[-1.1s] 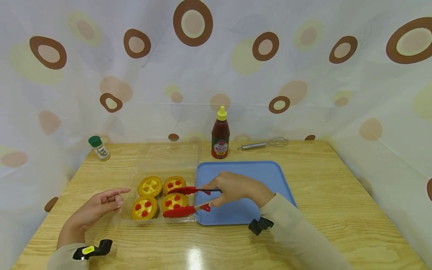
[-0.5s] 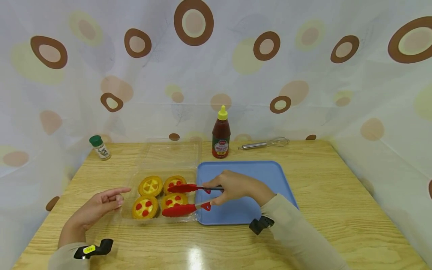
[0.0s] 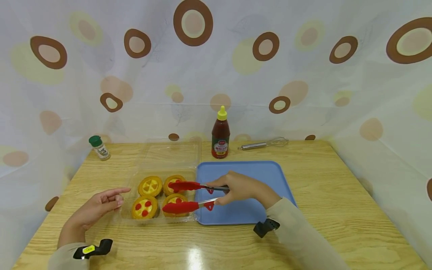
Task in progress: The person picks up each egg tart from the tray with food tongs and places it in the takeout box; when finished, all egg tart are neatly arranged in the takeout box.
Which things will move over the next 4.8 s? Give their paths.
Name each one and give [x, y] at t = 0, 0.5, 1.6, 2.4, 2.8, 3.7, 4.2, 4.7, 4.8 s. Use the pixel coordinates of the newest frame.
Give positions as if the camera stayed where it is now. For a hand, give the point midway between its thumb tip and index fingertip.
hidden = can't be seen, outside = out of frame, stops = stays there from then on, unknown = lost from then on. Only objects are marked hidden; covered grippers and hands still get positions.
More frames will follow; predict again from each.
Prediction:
red-tipped metal food tongs: [206, 195] [220, 191] [291, 181] [311, 175] [313, 178] [313, 179] stops
right hand: [215, 192] [229, 188] [299, 182] [315, 176] [317, 176] [316, 178] [287, 166] [219, 161] [213, 160]

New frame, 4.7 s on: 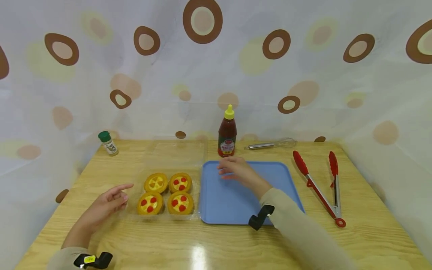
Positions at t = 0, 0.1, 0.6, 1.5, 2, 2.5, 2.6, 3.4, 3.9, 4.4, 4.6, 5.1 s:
clear plastic hinged takeout box: [166, 191] [166, 191] [166, 190] [163, 191] [165, 183] stops
left hand: [140, 188] [140, 188] [139, 188] [137, 189] [136, 177] [133, 186] [134, 188] [137, 184] [136, 183] [137, 184] [137, 185] [132, 189]
right hand: [225, 160] [219, 159] [209, 155] [206, 154] [208, 162] [208, 168] [207, 171] [206, 185] [206, 187] [206, 187] [206, 187] [213, 188]

